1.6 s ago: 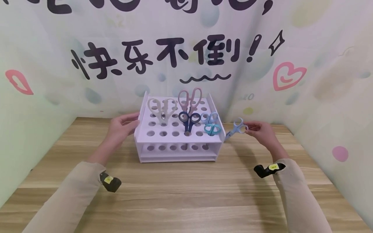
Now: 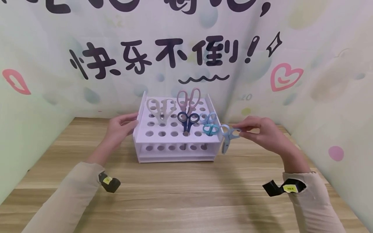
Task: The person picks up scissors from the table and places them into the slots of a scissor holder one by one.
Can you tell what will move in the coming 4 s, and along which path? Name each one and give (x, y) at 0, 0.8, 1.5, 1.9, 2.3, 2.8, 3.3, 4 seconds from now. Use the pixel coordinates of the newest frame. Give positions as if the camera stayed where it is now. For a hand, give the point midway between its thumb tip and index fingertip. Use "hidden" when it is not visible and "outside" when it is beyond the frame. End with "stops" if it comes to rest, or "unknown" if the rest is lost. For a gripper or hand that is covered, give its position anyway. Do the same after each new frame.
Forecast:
light blue scissors: (227, 137) (196, 130) (176, 121) (167, 116) (164, 121) (163, 125) (162, 131) (162, 132)
right hand: (235, 131) (204, 123) (184, 111) (174, 108) (170, 114) (171, 119) (167, 125) (167, 127)

